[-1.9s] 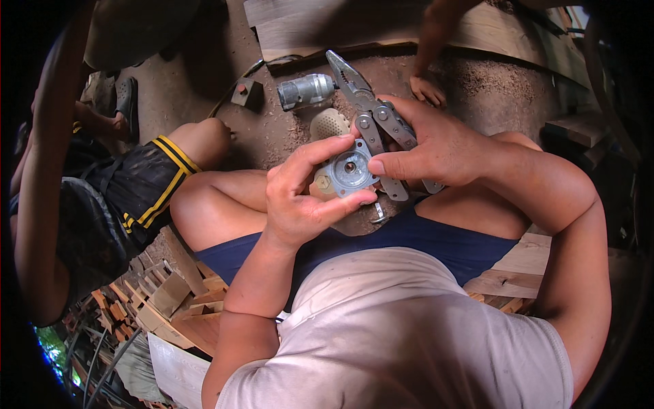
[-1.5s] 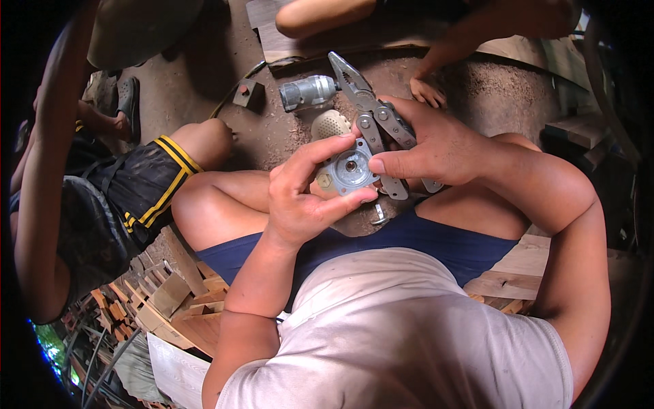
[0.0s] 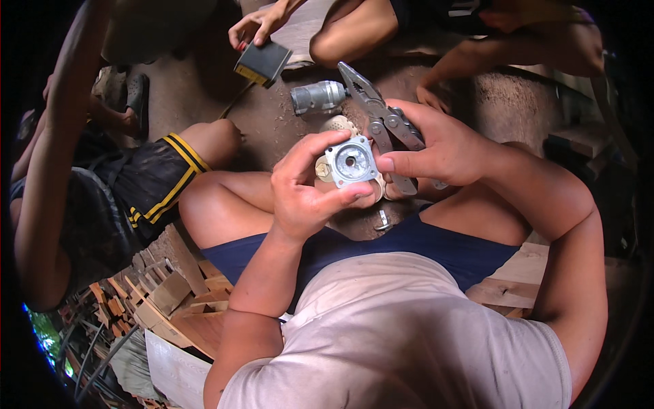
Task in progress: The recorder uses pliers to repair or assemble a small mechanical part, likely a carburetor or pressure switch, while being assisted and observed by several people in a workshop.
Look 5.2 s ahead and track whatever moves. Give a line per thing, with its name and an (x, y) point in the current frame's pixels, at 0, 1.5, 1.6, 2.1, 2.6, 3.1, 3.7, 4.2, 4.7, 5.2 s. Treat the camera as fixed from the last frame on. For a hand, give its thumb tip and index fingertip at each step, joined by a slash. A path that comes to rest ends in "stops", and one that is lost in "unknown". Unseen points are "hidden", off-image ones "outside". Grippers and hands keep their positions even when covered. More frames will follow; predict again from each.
silver multi-tool pliers: (386, 123) (392, 176) (389, 172) (374, 163) (391, 156) (373, 153) (379, 160) (374, 170) (372, 173) (371, 174)
square metal valve housing: (349, 163) (325, 155) (328, 154) (332, 149) (294, 130) (294, 121) (304, 127) (300, 131) (295, 136) (294, 141)
left hand: (369, 189)/(342, 134) (347, 190)/(329, 135) (350, 188)/(335, 137) (348, 166)/(339, 144) (279, 165)/(286, 109) (263, 139)/(310, 104) (269, 135)/(314, 100) (275, 126)/(314, 107) (266, 130)/(305, 110) (262, 138)/(302, 114)
right hand: (381, 166)/(366, 135) (382, 190)/(385, 195) (382, 188)/(386, 188) (402, 173)/(391, 150) (404, 183)/(388, 167) (374, 174)/(368, 164) (379, 179)/(380, 180) (370, 184)/(369, 190) (372, 189)/(369, 195) (374, 191)/(368, 196)

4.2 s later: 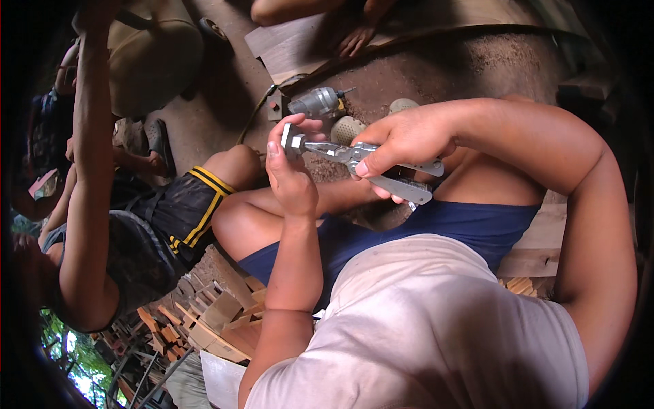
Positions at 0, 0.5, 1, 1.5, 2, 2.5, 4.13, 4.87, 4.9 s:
silver multi-tool pliers: (365, 160) (363, 163) (361, 164) (361, 163) (361, 164) (359, 165) (359, 177) (358, 184) (360, 183)
square metal valve housing: (292, 141) (290, 146) (289, 151) (289, 150) (290, 152) (288, 153) (278, 164) (281, 169) (282, 168)
left hand: (268, 143)/(300, 117) (263, 147)/(293, 122) (261, 155)/(290, 126) (263, 154)/(292, 128) (265, 155)/(292, 129) (265, 157)/(289, 130) (250, 172)/(277, 140) (258, 188)/(279, 150) (258, 189)/(279, 151)
right hand: (362, 174)/(366, 179) (365, 178)/(367, 184) (365, 178)/(364, 185) (361, 182)/(366, 184) (360, 183)/(370, 186) (362, 183)/(371, 185) (358, 193)/(365, 197) (353, 204)/(364, 215) (353, 204)/(364, 217)

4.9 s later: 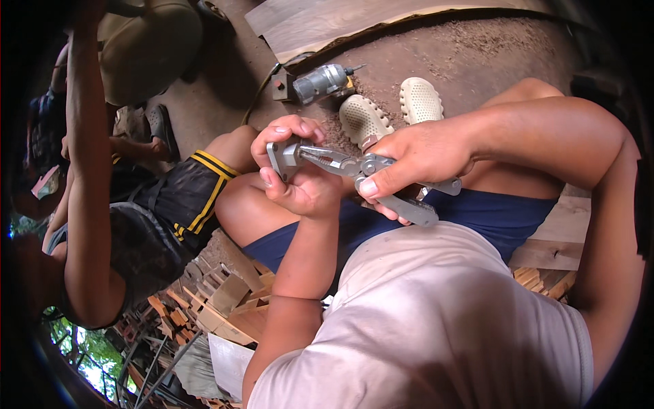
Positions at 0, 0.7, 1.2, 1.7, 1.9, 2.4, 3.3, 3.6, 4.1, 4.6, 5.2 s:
silver multi-tool pliers: (370, 171) (377, 178) (373, 177) (375, 173) (375, 170) (372, 165) (370, 160) (371, 158) (370, 155) (372, 154) (378, 140)
square metal valve housing: (285, 156) (297, 167) (296, 168) (298, 165) (299, 163) (297, 161) (289, 143) (289, 139) stops
left hand: (259, 180)/(280, 137) (276, 187)/(293, 147) (277, 184)/(294, 148) (280, 179)/(295, 145) (280, 176)/(295, 143) (276, 173)/(294, 139) (258, 143)/(285, 122) (259, 139)/(286, 119) (258, 135)/(288, 117) (252, 135)/(285, 118) (253, 135)/(279, 119)
right hand: (363, 194)/(375, 206) (365, 203)/(392, 217) (365, 200)/(390, 206) (367, 198)/(393, 200) (367, 195)/(393, 197) (365, 190)/(384, 186) (368, 184)/(375, 188) (369, 182)/(374, 186) (368, 176)/(374, 179) (369, 170)/(377, 176) (372, 157)/(374, 159)

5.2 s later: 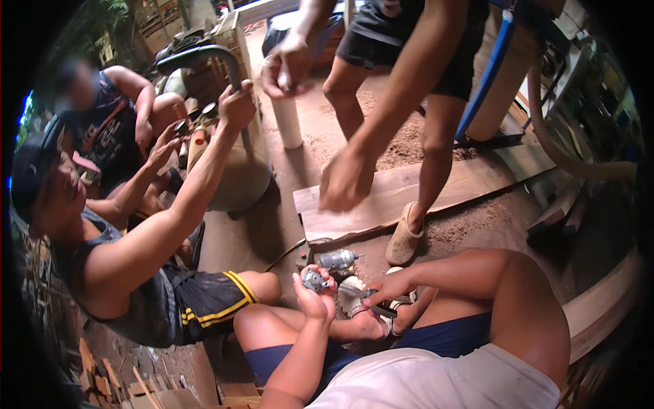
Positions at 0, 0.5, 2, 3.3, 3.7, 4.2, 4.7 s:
square metal valve housing: (315, 280) (308, 276) (330, 191) (353, 202) (332, 244) (328, 282) (322, 284)
left hand: (293, 273)/(314, 269) (289, 272)/(310, 257) (295, 267)/(299, 252) (337, 204)/(354, 190) (337, 265)/(319, 227) (319, 292)/(325, 265) (325, 300)/(313, 270)
right hand: (364, 305)/(364, 310) (370, 303)/(378, 310) (374, 311)/(375, 308) (377, 313)/(378, 303) (377, 313)/(375, 304) (371, 305)/(369, 298) (365, 306)/(360, 302)

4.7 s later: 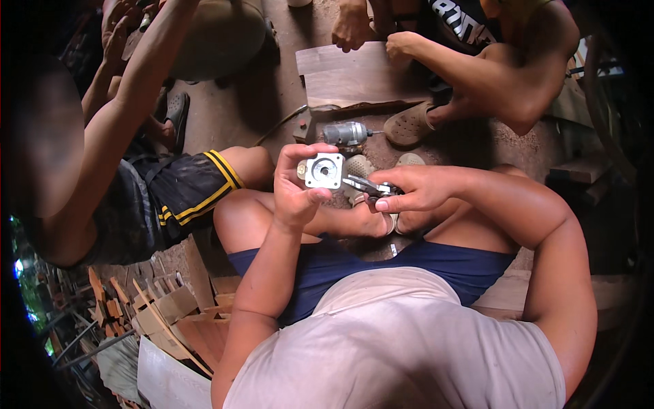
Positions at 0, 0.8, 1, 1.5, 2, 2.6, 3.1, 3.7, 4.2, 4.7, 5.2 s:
silver multi-tool pliers: (380, 190) (378, 188) (379, 190) (376, 200) (375, 204) (378, 215) (378, 207) (372, 199) (377, 205) (373, 200) (373, 213)
square metal valve housing: (324, 171) (335, 171) (321, 166) (320, 167) (315, 178) (321, 184) (322, 178) (315, 167) (314, 165) (314, 169) (315, 183)
left hand: (327, 197)/(313, 150) (340, 189)/(350, 150) (297, 155)/(333, 137) (306, 172)/(330, 143) (304, 194)/(316, 150) (313, 196)/(325, 158) (315, 187)/(327, 153) (300, 160)/(322, 143) (291, 151)/(325, 141) (297, 170)/(317, 144) (310, 198)/(313, 160)
right hand: (380, 210)/(372, 200) (378, 206)/(370, 194) (377, 204)/(375, 209) (372, 200)/(369, 223) (369, 208)/(372, 231) (363, 223)/(375, 244) (361, 217)/(380, 235) (363, 215)/(378, 221) (370, 222)/(382, 226) (367, 203)/(367, 225) (366, 216)/(371, 240)

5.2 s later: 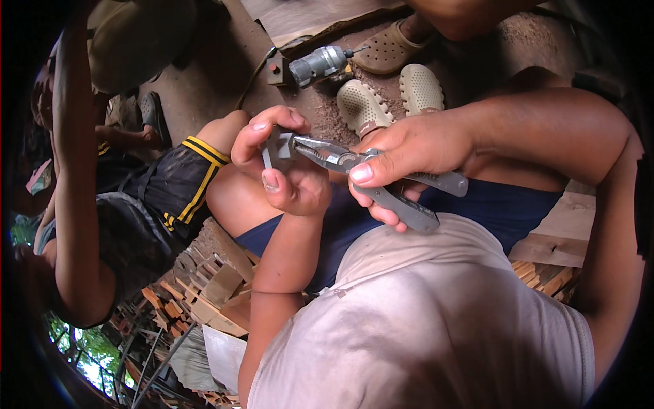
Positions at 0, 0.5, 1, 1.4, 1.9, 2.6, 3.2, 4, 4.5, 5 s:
silver multi-tool pliers: (366, 169) (384, 214) (384, 224) (386, 224) (387, 226) (385, 227) (385, 229) (381, 228) (377, 216) (373, 208)
square metal valve housing: (279, 148) (309, 172) (316, 184) (317, 181) (321, 177) (320, 174) (319, 175) (316, 176) (301, 166) (291, 140)
left hand: (269, 177)/(261, 122) (300, 206)/(296, 141) (298, 213)/(313, 159) (299, 201)/(315, 152) (302, 194)/(319, 146) (307, 186)/(321, 144) (310, 179)/(320, 146) (303, 170)/(318, 146) (276, 177)/(297, 133) (252, 145)/(272, 116)
right hand: (353, 179)/(373, 205) (363, 232)/(383, 265) (358, 246)/(384, 272) (360, 246)/(392, 270) (361, 243)/(390, 267) (360, 246)/(387, 267) (359, 247)/(389, 267) (356, 248)/(387, 267) (357, 244)/(376, 269) (362, 224)/(360, 258)

